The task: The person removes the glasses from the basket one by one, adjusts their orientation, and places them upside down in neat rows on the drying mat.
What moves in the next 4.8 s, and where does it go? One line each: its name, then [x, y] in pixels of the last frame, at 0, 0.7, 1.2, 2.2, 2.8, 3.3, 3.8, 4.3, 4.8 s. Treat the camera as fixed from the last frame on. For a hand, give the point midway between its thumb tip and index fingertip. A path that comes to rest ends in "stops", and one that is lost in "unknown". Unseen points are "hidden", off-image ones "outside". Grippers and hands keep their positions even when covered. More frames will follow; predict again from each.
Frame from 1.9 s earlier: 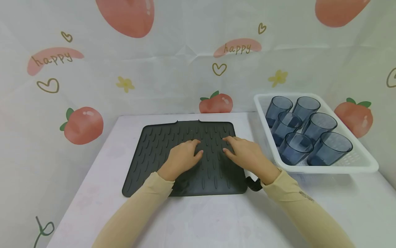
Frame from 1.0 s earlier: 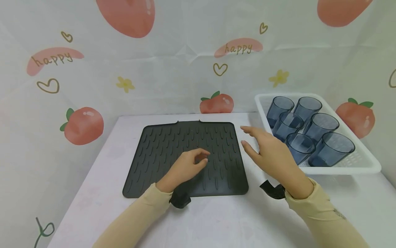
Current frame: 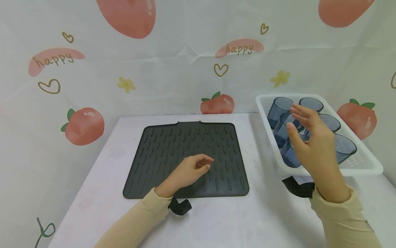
blue translucent glass: [339, 150] [339, 150] [339, 150] [339, 150] [339, 150] [339, 150] [339, 150] [339, 150] [329, 150]
right hand: [291, 113] [332, 110] [346, 114] [339, 130] [338, 134] [338, 136] [337, 136] stops

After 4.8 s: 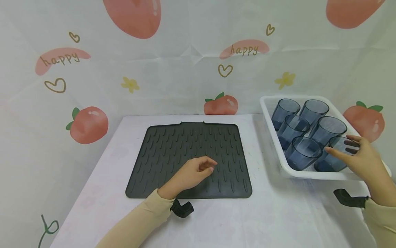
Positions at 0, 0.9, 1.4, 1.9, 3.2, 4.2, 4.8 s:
blue translucent glass: [336, 154] [336, 154] [336, 154] [336, 154] [338, 155] [350, 147] [358, 141]
right hand: [342, 142] [341, 143] [340, 143] [339, 143] [345, 144] [359, 133] [376, 126]

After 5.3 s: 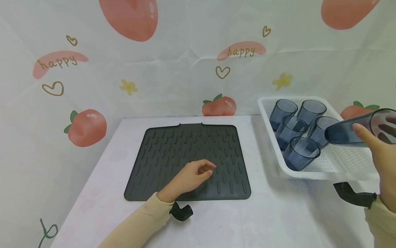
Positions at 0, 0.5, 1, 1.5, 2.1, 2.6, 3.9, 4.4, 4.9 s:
blue translucent glass: [361, 129] [354, 121] [335, 120] [314, 125] [289, 135] [269, 146] [246, 162] stops
left hand: [213, 171] [213, 172] [213, 172] [213, 173] [213, 173] [212, 171] [229, 163] [232, 165] [231, 167]
right hand: [381, 117] [382, 111] [353, 113] [331, 119] [301, 130] [275, 143] [252, 160] stops

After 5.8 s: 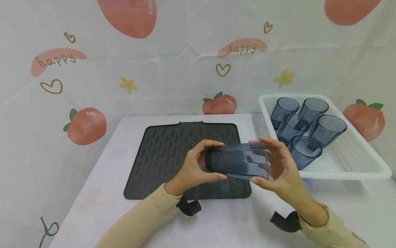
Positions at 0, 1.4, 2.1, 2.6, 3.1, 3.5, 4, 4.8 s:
blue translucent glass: [238, 161] [230, 162] [220, 155] [214, 151] [210, 147] [204, 143] [191, 137] [169, 130]
left hand: [222, 161] [225, 155] [214, 144] [207, 139] [206, 138] [199, 134] [187, 127] [166, 119]
right hand: [254, 160] [233, 170] [233, 178] [230, 186] stops

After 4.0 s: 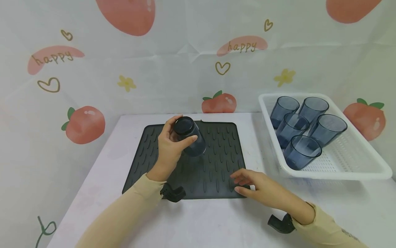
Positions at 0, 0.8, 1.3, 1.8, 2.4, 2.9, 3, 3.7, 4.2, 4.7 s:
blue translucent glass: [189, 136] [167, 129] [161, 128] stops
left hand: [186, 127] [165, 118] [158, 116] [155, 116] [153, 117] [153, 116] [153, 116] [156, 116] stops

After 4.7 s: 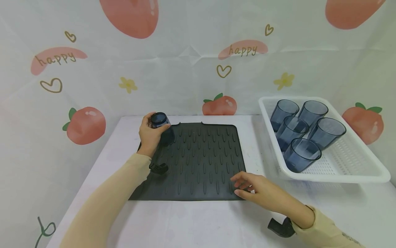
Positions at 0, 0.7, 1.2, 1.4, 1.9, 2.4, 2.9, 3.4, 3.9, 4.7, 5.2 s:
left hand: [159, 118] [159, 119] [159, 119] [158, 119] [158, 118] [154, 112] [155, 108] [186, 130] [210, 178] [205, 196] [206, 196]

